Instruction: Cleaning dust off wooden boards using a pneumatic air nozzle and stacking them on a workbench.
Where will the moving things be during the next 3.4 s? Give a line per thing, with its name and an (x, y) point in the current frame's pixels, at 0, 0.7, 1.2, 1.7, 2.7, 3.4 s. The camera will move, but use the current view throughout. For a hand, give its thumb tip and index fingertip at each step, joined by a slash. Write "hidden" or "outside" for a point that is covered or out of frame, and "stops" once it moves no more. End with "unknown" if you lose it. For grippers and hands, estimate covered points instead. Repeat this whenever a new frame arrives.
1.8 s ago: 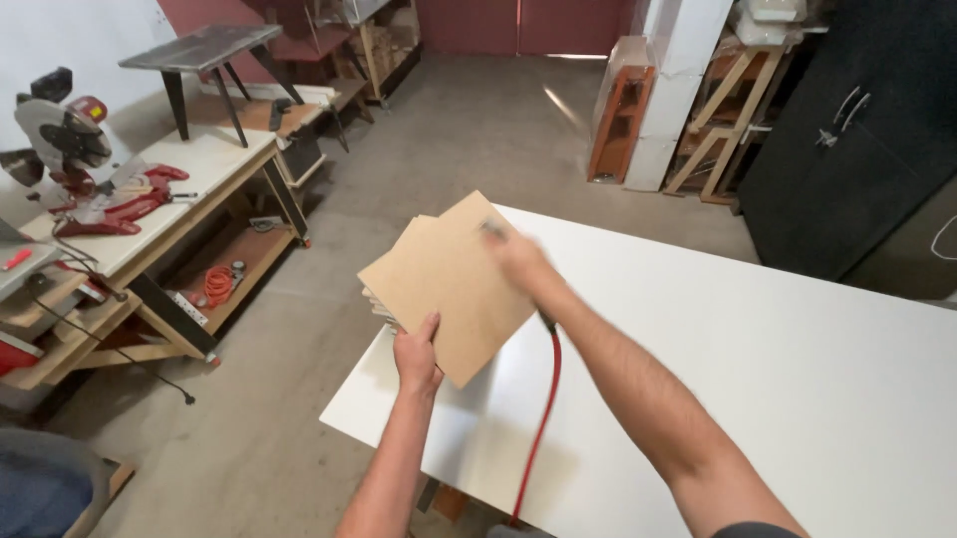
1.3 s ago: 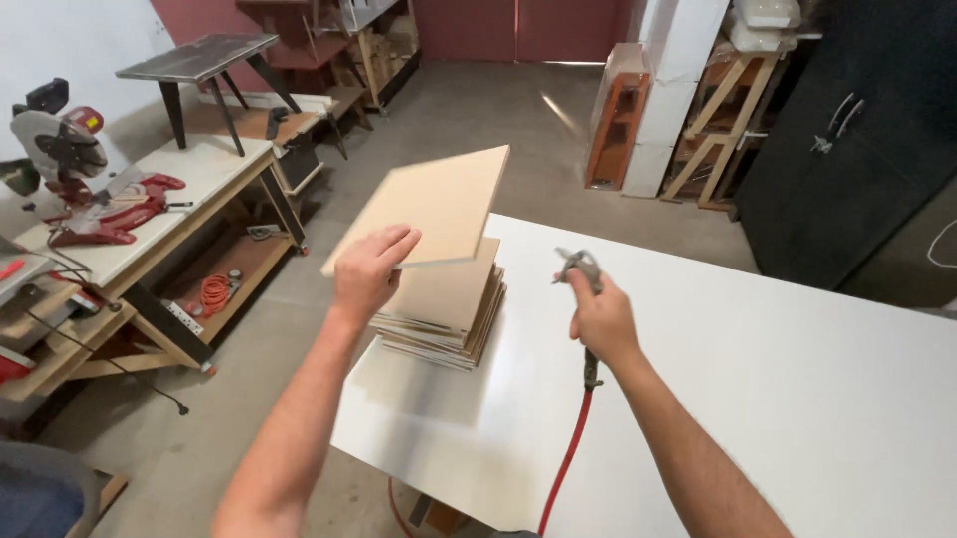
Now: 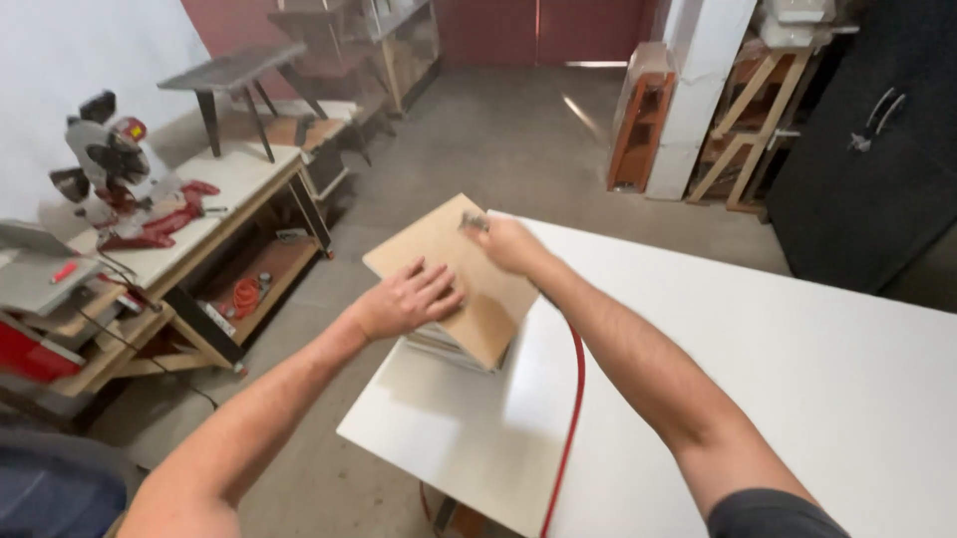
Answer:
air nozzle with red hose: (476, 223) (483, 229) (554, 268) (467, 276) (506, 227) (437, 242)
square wooden board: (456, 278) (460, 292) (445, 280) (458, 276) (437, 289) (457, 274)
left hand: (449, 304)/(464, 296) (447, 323)/(460, 312) (432, 314)/(446, 302) (449, 305)/(460, 296) (422, 316)/(430, 305) (453, 305)/(458, 295)
right hand: (462, 227)/(477, 233) (472, 240)/(487, 249) (539, 271)/(556, 292) (448, 278)/(470, 298) (497, 234)/(514, 242) (425, 251)/(447, 259)

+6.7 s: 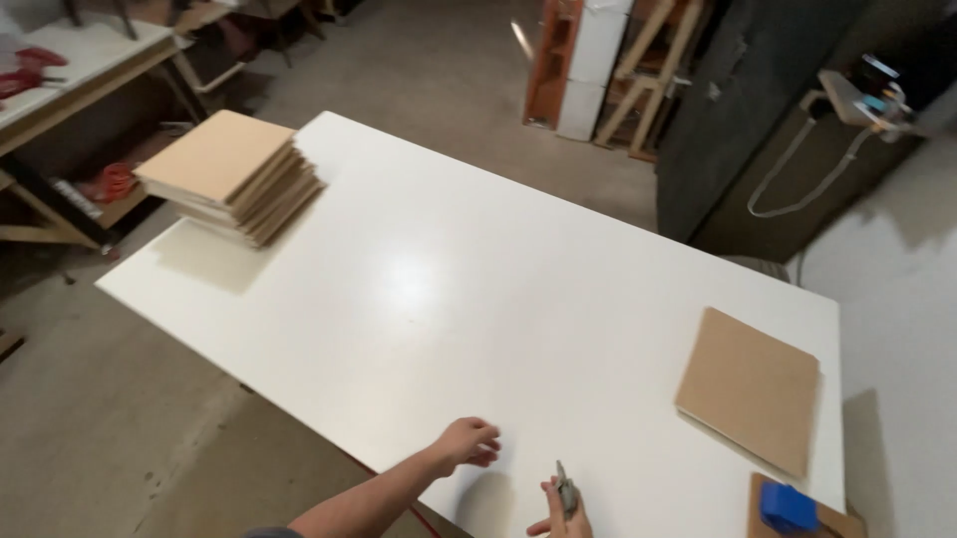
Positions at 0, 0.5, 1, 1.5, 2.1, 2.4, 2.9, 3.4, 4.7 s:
air nozzle with red hose: hidden (409, 322) (251, 281) (244, 185) (220, 183) (242, 187) (225, 200) (234, 128) (151, 147)
square wooden board: (217, 154) (217, 154) (217, 154) (217, 154) (220, 166) (220, 170) (201, 166) (155, 141) (145, 191)
left hand: (497, 432)/(497, 440) outside (149, 443)/(159, 454) (149, 282)/(158, 290) (222, 207)/(236, 221) (218, 210)/(227, 222) (212, 197)/(224, 202) (150, 150)/(170, 163) (114, 190)/(161, 204)

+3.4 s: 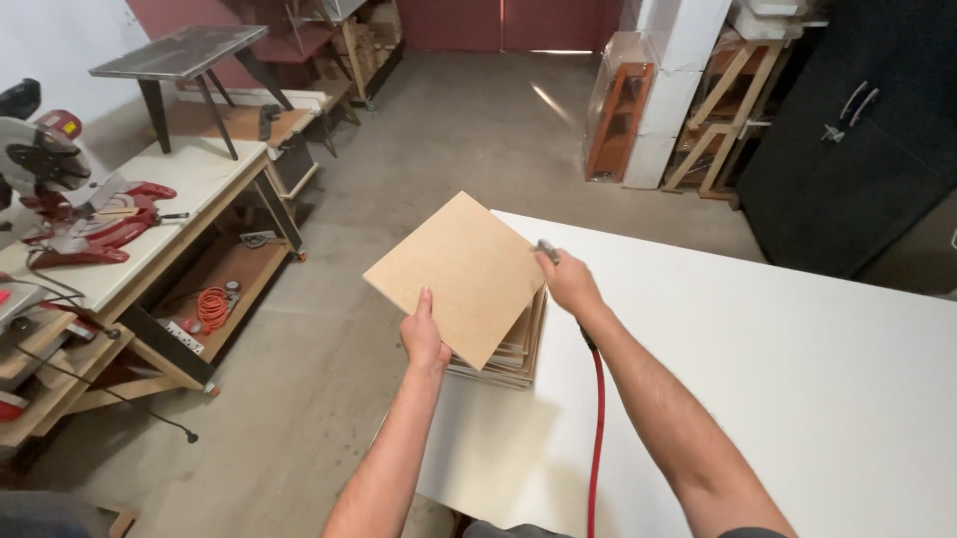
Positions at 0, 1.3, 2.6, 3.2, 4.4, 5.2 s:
air nozzle with red hose: (547, 251) (499, 291) (553, 286) (626, 318) (546, 273) (454, 306)
square wooden board: (458, 278) (519, 347) (510, 332) (460, 251) (500, 349) (506, 407)
left hand: (426, 286)/(430, 294) (445, 346)/(470, 348) (485, 328)/(466, 321) (460, 285)/(473, 273) (482, 381)/(500, 359) (489, 400)/(508, 388)
right hand: (519, 260)/(533, 275) (481, 306)/(491, 314) (524, 297)/(538, 305) (617, 326)/(616, 343) (524, 289)/(541, 315) (449, 301)/(462, 312)

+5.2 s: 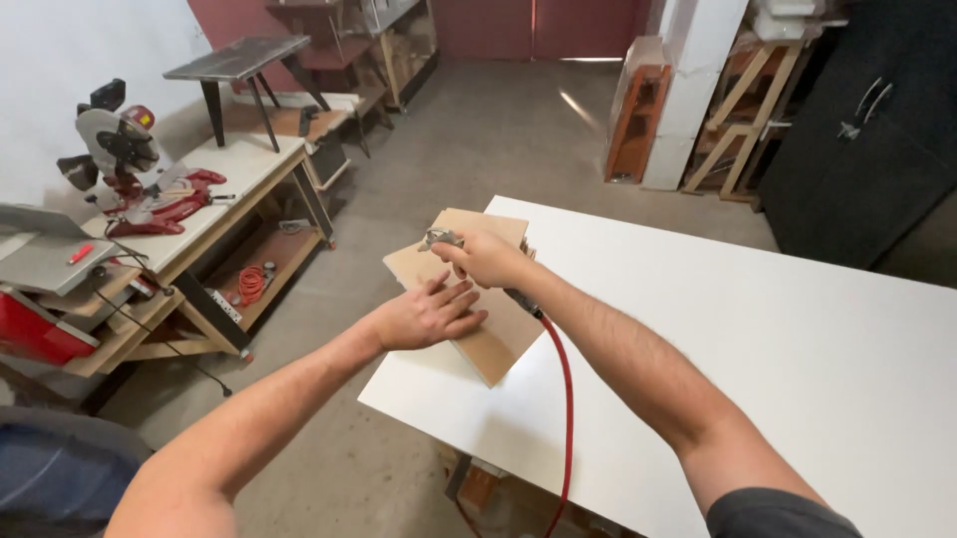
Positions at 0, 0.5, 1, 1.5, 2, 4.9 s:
air nozzle with red hose: (444, 239) (493, 235) (539, 273) (548, 243) (520, 231) hidden
square wooden board: (473, 305) (466, 278) (466, 262) (468, 273) (476, 306) outside
left hand: (468, 315)/(485, 306) (460, 302)/(474, 281) (451, 278)/(468, 252) (458, 294)/(469, 276) (447, 311)/(461, 300) outside
right hand: (439, 232)/(452, 246) (486, 238)/(495, 257) (525, 287)/(537, 306) (523, 256)/(539, 272) (513, 221)/(526, 238) unknown

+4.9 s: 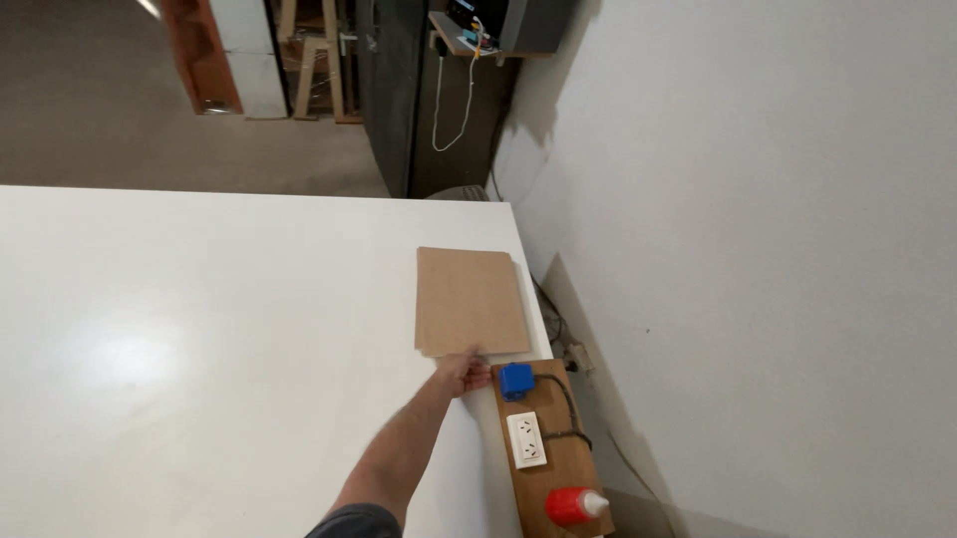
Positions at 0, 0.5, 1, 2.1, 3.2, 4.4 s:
left hand: (477, 345)/(483, 361) outside unknown

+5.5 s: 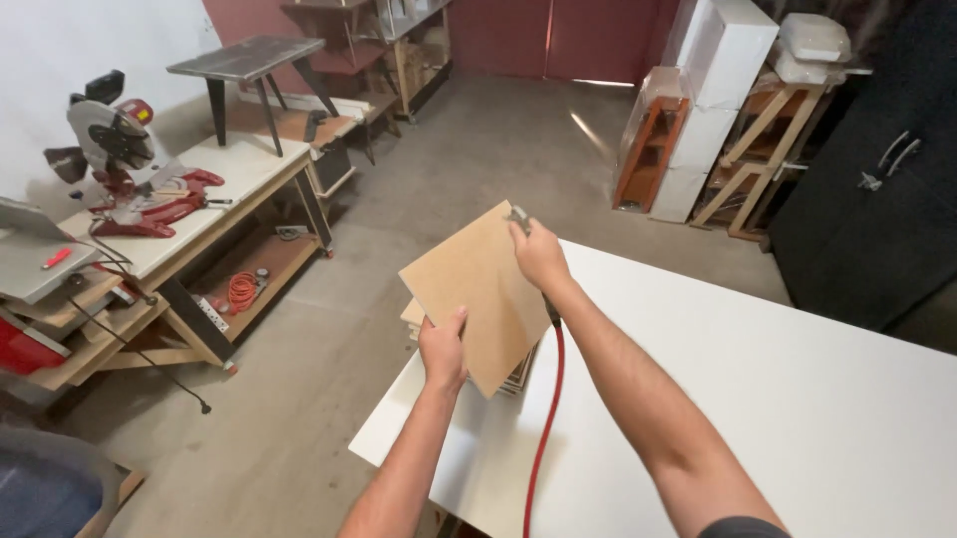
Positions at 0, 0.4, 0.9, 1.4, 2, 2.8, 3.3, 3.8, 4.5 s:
air nozzle with red hose: (520, 220) (517, 267) (512, 338) (543, 247) (474, 282) (528, 290) (558, 273) (528, 258) (490, 234)
square wooden board: (478, 296) (468, 295) (456, 277) (464, 291) (470, 273) (480, 255) (444, 245) (450, 245) (455, 281)
left hand: (463, 305)/(450, 297) (452, 302)/(438, 298) (435, 287)/(422, 288) (441, 300)/(428, 300) (443, 281)/(434, 281) (456, 272)/(445, 266) (448, 271)/(462, 263) (445, 282)/(456, 270) (452, 310)/(465, 296)
right hand: (499, 228)/(506, 238) (513, 270)/(521, 288) (511, 330)/(519, 339) (536, 251)/(543, 270) (467, 291)/(482, 300) (532, 279)/(535, 285) (551, 277)/(559, 308) (510, 273)/(523, 300) (479, 236)/(490, 251)

